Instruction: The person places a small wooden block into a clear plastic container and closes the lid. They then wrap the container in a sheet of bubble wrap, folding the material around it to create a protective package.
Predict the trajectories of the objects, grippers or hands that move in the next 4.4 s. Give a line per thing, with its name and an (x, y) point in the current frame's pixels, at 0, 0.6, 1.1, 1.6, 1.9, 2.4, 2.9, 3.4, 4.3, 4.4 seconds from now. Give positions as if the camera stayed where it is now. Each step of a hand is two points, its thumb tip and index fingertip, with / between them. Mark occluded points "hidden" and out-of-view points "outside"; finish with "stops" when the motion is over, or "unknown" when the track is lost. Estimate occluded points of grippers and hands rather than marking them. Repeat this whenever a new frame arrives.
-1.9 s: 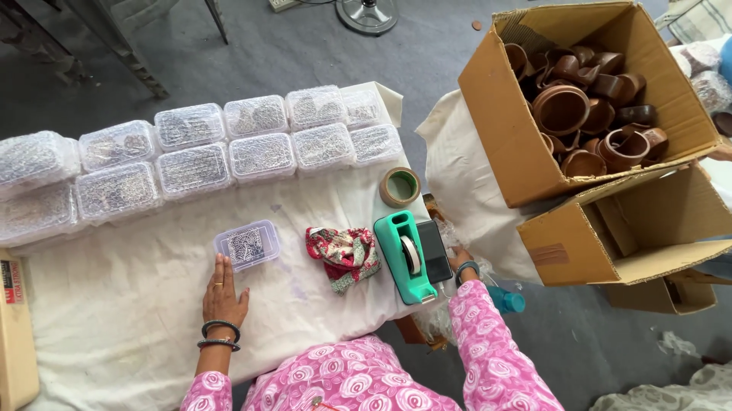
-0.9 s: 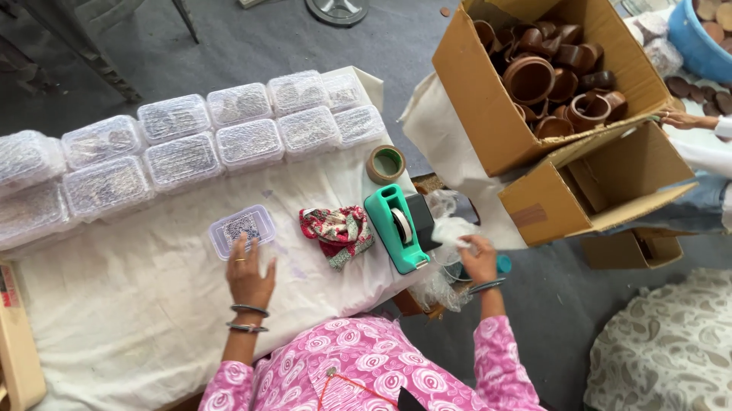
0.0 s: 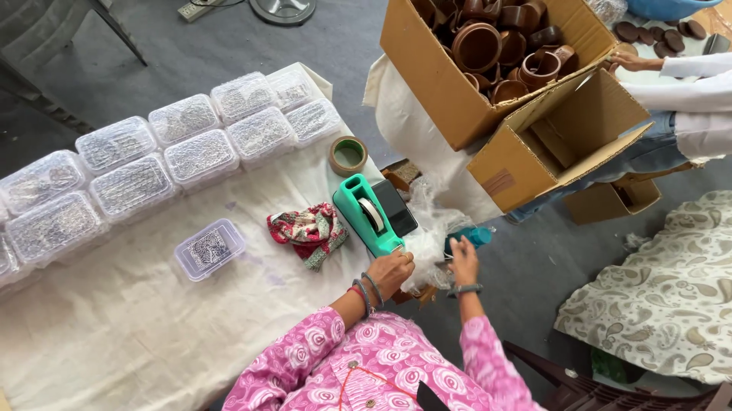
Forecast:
bubble wrap sheet: (427, 253) (368, 270) (353, 273) (323, 271) (330, 268) (311, 285) (262, 326) (276, 319) (250, 301) (252, 301)
crumpled bunch of bubble wrap: (431, 223) (435, 224) (427, 222) (427, 222) (431, 227) (433, 232) (433, 234) (440, 230) (426, 247) (426, 247)
left hand: (403, 272)/(406, 271) (331, 277)/(333, 272) (329, 272)/(321, 270) (278, 276)/(272, 269) (277, 274)/(271, 267) (257, 292)/(252, 282) (200, 314)/(191, 301) (239, 304)/(223, 304) (207, 304)/(189, 287) (181, 314)/(163, 292)
right hand: (455, 243)/(460, 238) (432, 236)/(431, 229) (384, 263)/(382, 253) (382, 269)/(385, 255) (398, 273)/(405, 255) (401, 257)/(402, 253) (435, 254)/(434, 252) (416, 270)/(418, 258) (277, 264)/(277, 265) (287, 248)/(287, 251)

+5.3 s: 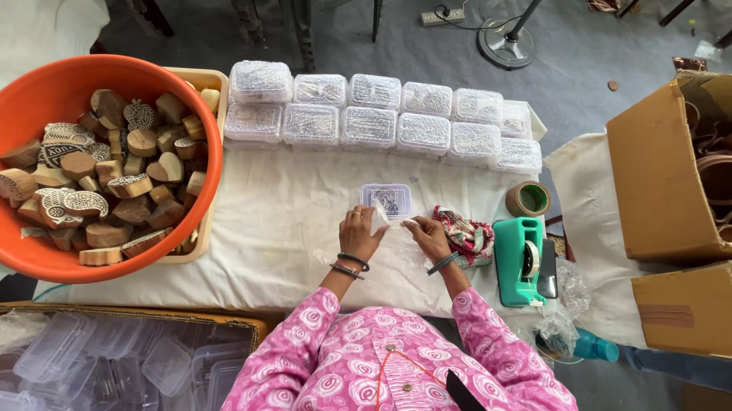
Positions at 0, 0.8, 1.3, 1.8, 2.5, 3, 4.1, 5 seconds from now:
bubble wrap sheet: (381, 249) (380, 236) (363, 231) (352, 225) (387, 239) (389, 232) (385, 211) (388, 217)
left hand: (385, 227)/(374, 211) (331, 193)/(334, 197) (320, 206)/(312, 194) (392, 216)/(401, 203) (377, 185)/(380, 180) (376, 189)/(371, 167) (350, 220)/(364, 178) (372, 228)/(371, 175)
right hand: (407, 222)/(403, 224) (423, 202)/(425, 207) (413, 238)/(426, 237) (407, 240)/(410, 236) (443, 245)/(446, 233) (428, 199)/(430, 202) (406, 216)/(405, 204) (402, 230)/(411, 179)

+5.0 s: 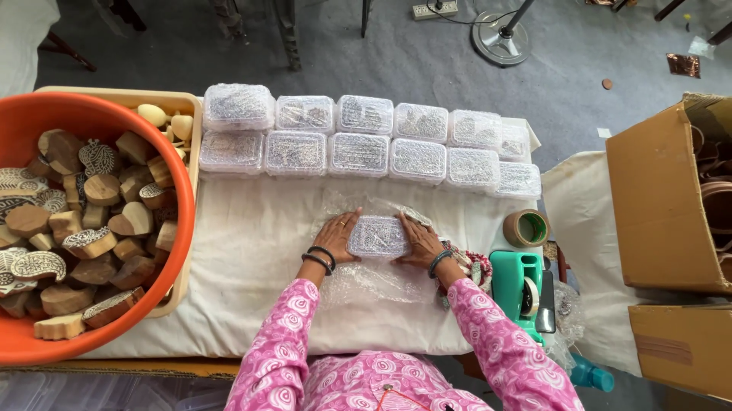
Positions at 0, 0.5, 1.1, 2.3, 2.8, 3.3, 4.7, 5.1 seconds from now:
clear plastic container with wooden block: (379, 237) (380, 255) (374, 249) (380, 261) (374, 258) (373, 256) (377, 257) (378, 261)
bubble wrap sheet: (377, 251) (377, 264) (359, 248) (367, 264) (370, 263) (370, 262) (374, 264) (375, 266)
left hand: (361, 263)/(359, 207) (356, 239)/(349, 235) (336, 274)/(314, 254) (370, 286)/(368, 261) (362, 278)/(357, 254) (349, 262)/(350, 248) (357, 246)/(357, 238) (349, 251)/(353, 249)
right hand: (393, 265)/(401, 211) (408, 242)/(416, 260) (412, 277)/(424, 257) (414, 281)/(403, 276) (395, 273)/(402, 255) (389, 275)/(389, 259) (393, 266)/(403, 253) (410, 257)/(407, 255)

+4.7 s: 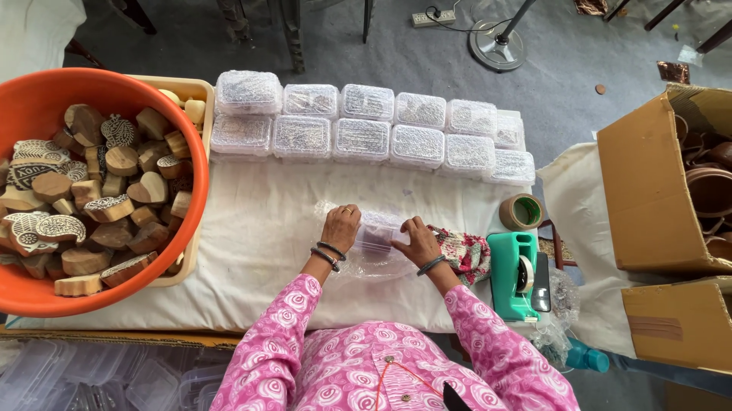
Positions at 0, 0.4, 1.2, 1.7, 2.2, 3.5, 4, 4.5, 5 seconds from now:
left hand: (359, 223)/(359, 216) (351, 227)/(355, 224) (356, 249)/(373, 234) (358, 251)/(367, 235) (358, 246)/(368, 233) (370, 232)/(366, 235) (370, 228)/(359, 238) (368, 230)/(363, 235) (388, 245)/(384, 218)
right hand: (393, 241)/(404, 229) (410, 233)/(407, 231) (414, 258)/(409, 242) (369, 260)/(373, 231) (384, 259)/(386, 241) (399, 239)/(401, 237) (405, 255)/(405, 241) (420, 242)/(418, 234) (410, 247)/(421, 234)

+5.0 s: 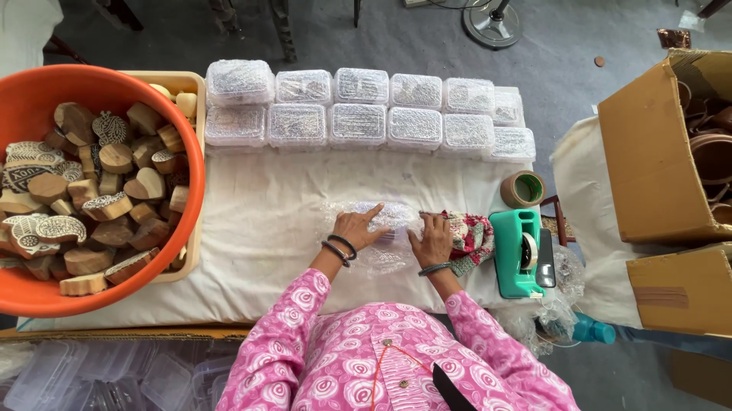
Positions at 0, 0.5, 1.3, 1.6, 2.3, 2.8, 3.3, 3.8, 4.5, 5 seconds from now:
left hand: (388, 231)/(383, 205) (371, 240)/(383, 222) (356, 261)/(362, 234) (355, 240)/(353, 220) (364, 246)/(369, 218) (381, 247)/(371, 223) (365, 213)/(357, 225) (364, 206)/(358, 223) (353, 224)/(355, 205) (359, 242)/(347, 207)
right hand: (410, 232)/(420, 218) (425, 239)/(415, 229) (371, 226)/(382, 201) (369, 228)/(381, 201) (385, 284)/(385, 264) (391, 225)/(389, 219) (388, 212)/(392, 214) (377, 246)/(372, 238) (374, 231)/(378, 208) (373, 230)/(379, 208)

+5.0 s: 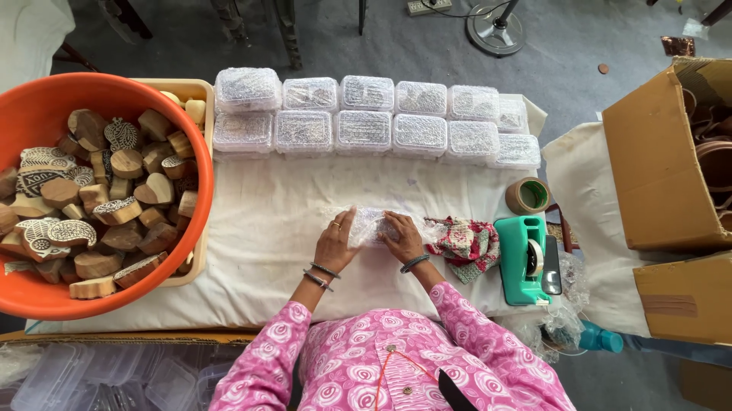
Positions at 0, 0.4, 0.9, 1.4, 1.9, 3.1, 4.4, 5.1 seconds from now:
clear plastic container with wooden block: (377, 225) (376, 225) (382, 225) (383, 223) (381, 224) (375, 222) (393, 224) (396, 226)
left hand: (364, 246)/(352, 211) (327, 211)/(327, 223) (375, 235)/(376, 212) (372, 228)/(368, 224) (369, 221)/(359, 219) (340, 217)/(338, 209) (377, 233)/(370, 206) (378, 232)/(371, 206)
right hand: (378, 234)/(385, 213) (378, 233)/(382, 213) (385, 229)/(386, 223) (390, 235)/(395, 232) (390, 223)/(404, 226) (373, 236)/(383, 208) (424, 224)/(434, 206) (450, 220)/(449, 216)

